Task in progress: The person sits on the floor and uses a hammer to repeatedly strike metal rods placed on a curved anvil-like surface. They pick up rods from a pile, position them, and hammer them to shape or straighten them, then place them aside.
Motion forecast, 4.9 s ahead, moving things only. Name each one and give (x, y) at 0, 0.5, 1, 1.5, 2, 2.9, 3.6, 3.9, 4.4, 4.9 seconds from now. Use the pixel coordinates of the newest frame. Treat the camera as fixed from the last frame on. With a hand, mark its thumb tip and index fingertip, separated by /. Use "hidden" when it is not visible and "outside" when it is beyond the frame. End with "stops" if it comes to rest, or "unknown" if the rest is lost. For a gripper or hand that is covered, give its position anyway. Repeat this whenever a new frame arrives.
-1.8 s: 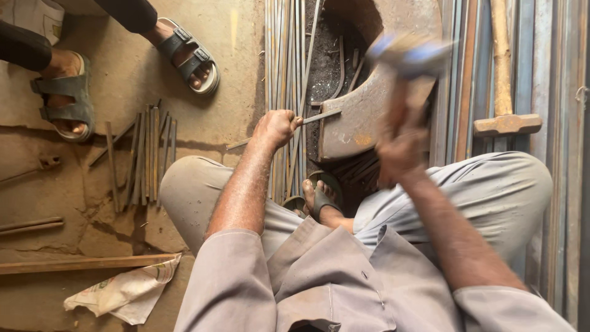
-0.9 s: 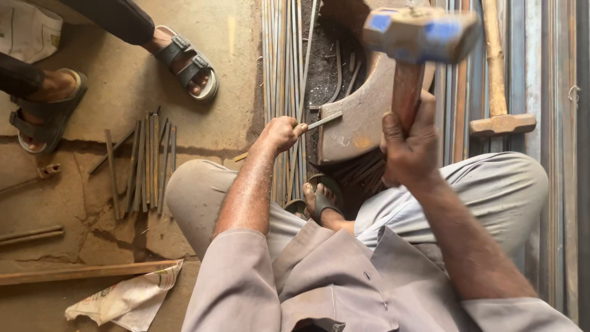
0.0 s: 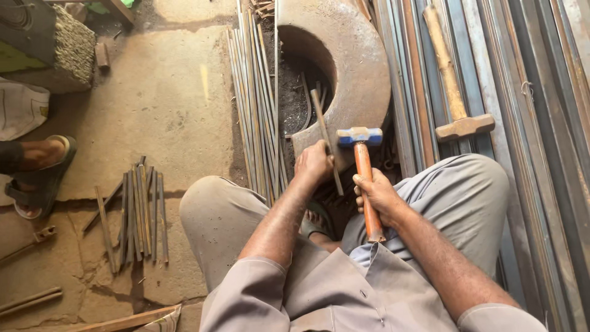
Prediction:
blue-headed hammer with orange handle: (364, 171) (362, 172) (364, 172) (364, 174) (364, 171) (368, 90) (357, 98) (377, 138) (372, 164) (373, 165)
short square metal rod: (327, 143) (334, 121) (353, 114) (362, 97) (339, 113) (324, 116) (326, 116) (333, 100) (358, 79) (357, 83)
left hand: (335, 153)/(328, 147) (330, 149)/(325, 141) (352, 116)/(356, 118) (357, 101)/(368, 104) (335, 134)/(333, 134) (321, 122)/(319, 124) (325, 124)/(320, 128) (330, 120)/(325, 124) (354, 87)/(362, 88) (362, 86)/(365, 95)
right hand: (354, 176)/(358, 177) (352, 178)/(356, 178) (353, 178)/(358, 179) (353, 178)/(358, 180) (353, 177)/(359, 179) (364, 118)/(370, 104) (357, 115)/(366, 109) (369, 148)/(372, 154) (366, 169)/(366, 176) (367, 171)/(369, 176)

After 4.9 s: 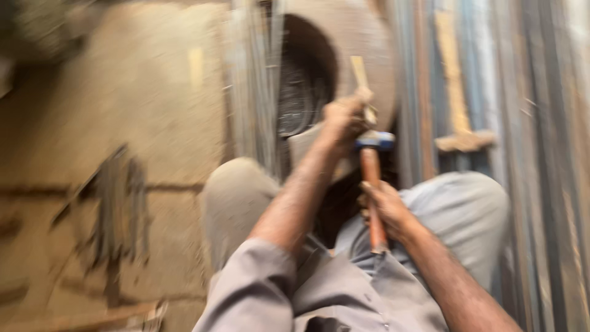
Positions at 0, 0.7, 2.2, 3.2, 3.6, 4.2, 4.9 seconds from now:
blue-headed hammer with orange handle: (372, 177) (380, 164) (374, 160) (369, 138) (357, 160) (370, 178) (369, 181)
short square metal rod: (363, 90) (122, 214) (148, 211) stops
short square metal rod: hidden hidden (268, 162) (271, 158) (271, 158) (362, 119) (373, 107)
left hand: (368, 95)/(370, 104) (155, 215)/(155, 214) (282, 154)/(271, 156) (279, 147)/(273, 155) (281, 143)/(274, 148) (358, 117)/(365, 121) (367, 110)/(379, 113)
right hand: (365, 183)/(367, 188) (372, 177)/(377, 179) (367, 168)/(367, 161) (356, 159)/(361, 148) (347, 167)/(352, 164) (363, 176)/(363, 182) (362, 177)/(362, 184)

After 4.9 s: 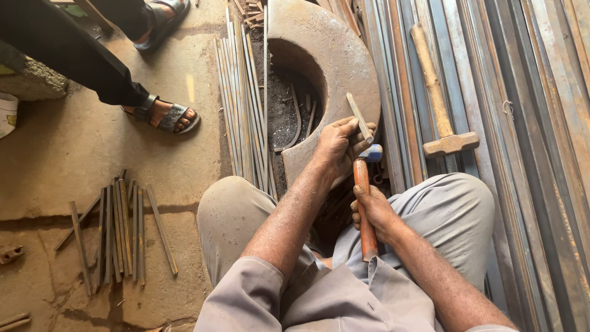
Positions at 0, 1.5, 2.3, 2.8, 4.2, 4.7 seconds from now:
blue-headed hammer with orange handle: (362, 189) (359, 182) (345, 144) (375, 134) (357, 197) (357, 195)
short square metal rod: (360, 118) (273, 177) (264, 186) (267, 182) (356, 125) (344, 138)
left hand: (354, 121)/(366, 123) (284, 167)/(280, 170) (284, 166)/(280, 178) (293, 167)/(278, 170) (353, 129)/(361, 123) (343, 144)/(343, 139)
right hand: (355, 186)/(356, 193) (348, 182)/(351, 185) (334, 161)/(341, 152) (359, 166)/(367, 161) (347, 200)/(350, 201) (347, 199)/(350, 201)

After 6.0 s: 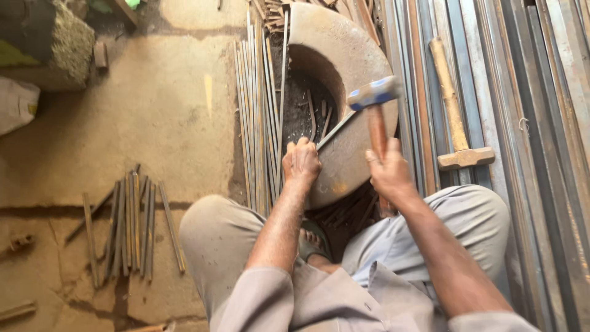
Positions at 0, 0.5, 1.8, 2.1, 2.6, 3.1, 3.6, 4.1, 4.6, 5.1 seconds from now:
blue-headed hammer with orange handle: (377, 132) (372, 198) (368, 194) (389, 154) (365, 127) (371, 157) (366, 176) (382, 170) (463, 146) (399, 146)
short square metal rod: (323, 143) (358, 141) (309, 159) (309, 154) (309, 156) (306, 151) (189, 108) (165, 249) (119, 265) (119, 265)
left hand: (311, 155)/(312, 154) (357, 147)/(360, 151) (298, 161)/(291, 170) (297, 158)/(293, 172) (299, 159)/(297, 167) (298, 154)/(293, 160) (195, 141)/(193, 143) (172, 268)/(168, 272) (279, 236)/(277, 233) (263, 238)/(261, 234)
right hand: (367, 156)/(378, 149) (366, 201)/(367, 206) (360, 192)/(360, 197) (386, 167)/(383, 166) (360, 148)/(370, 141) (361, 169)/(365, 170) (355, 180)/(359, 184) (375, 164)/(375, 167) (437, 155)/(453, 149) (358, 161)/(363, 162)

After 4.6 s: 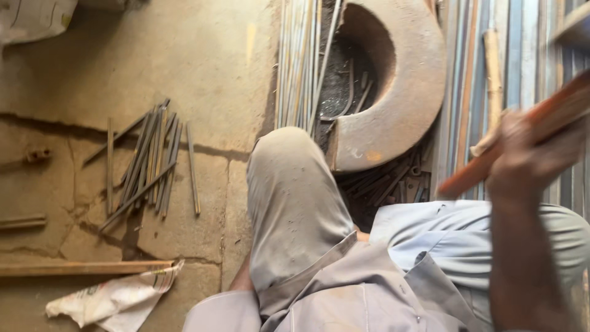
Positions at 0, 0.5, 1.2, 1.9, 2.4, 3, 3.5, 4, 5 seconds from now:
blue-headed hammer with orange handle: (544, 115) (472, 118) (422, 135) (456, 149) (562, 95) (514, 72) (586, 48) (486, 89) (461, 128)
long square metal rod: hidden hidden (267, 128) (274, 141) (288, 168) (287, 169) (285, 168) (286, 169) (337, 116)
left hand: (301, 196)/(298, 194) (285, 195)/(281, 192) (253, 198)/(246, 203) (211, 207)/(209, 219) (205, 219)/(193, 227) (204, 221)/(189, 229) (206, 223)/(196, 233) (205, 226)/(196, 234) (269, 184)/(265, 189)
right hand: (512, 122)/(531, 119) (407, 129)/(409, 132) (391, 153)/(403, 156) (401, 161)/(405, 166) (448, 135)/(446, 128) (430, 123)/(440, 115) (454, 106)/(466, 102) (419, 130)/(430, 121) (400, 144)/(408, 147)

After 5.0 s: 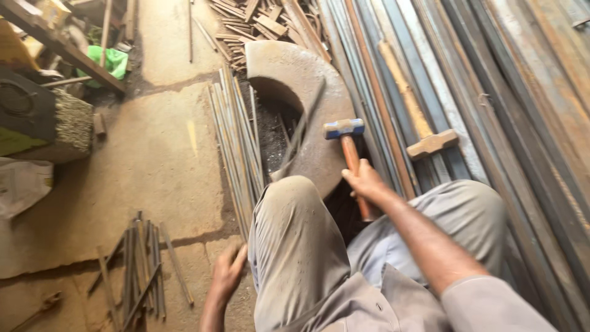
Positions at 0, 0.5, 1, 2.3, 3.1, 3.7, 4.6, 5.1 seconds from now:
blue-headed hammer with orange handle: (351, 159) (340, 169) (340, 169) (340, 169) (343, 150) (324, 126) (340, 166) (342, 181)
long square metal rod: (284, 168) (300, 119) (371, 114) (312, 121) (280, 186) (278, 185) (306, 138) (340, 123)
left hand: (244, 255)/(244, 261) (271, 184)/(270, 186) (364, 107)/(376, 108) (307, 137)/(311, 144) (230, 277)/(234, 288) (230, 282)/(232, 287) (266, 219)/(266, 219) (336, 143)/(341, 146)
right hand: (345, 173)/(356, 171) (358, 185)/(371, 160) (402, 143)/(376, 154) (360, 189)/(354, 185) (343, 146)/(344, 154) (326, 146)/(335, 138) (348, 187)/(359, 175) (373, 187)/(364, 183)

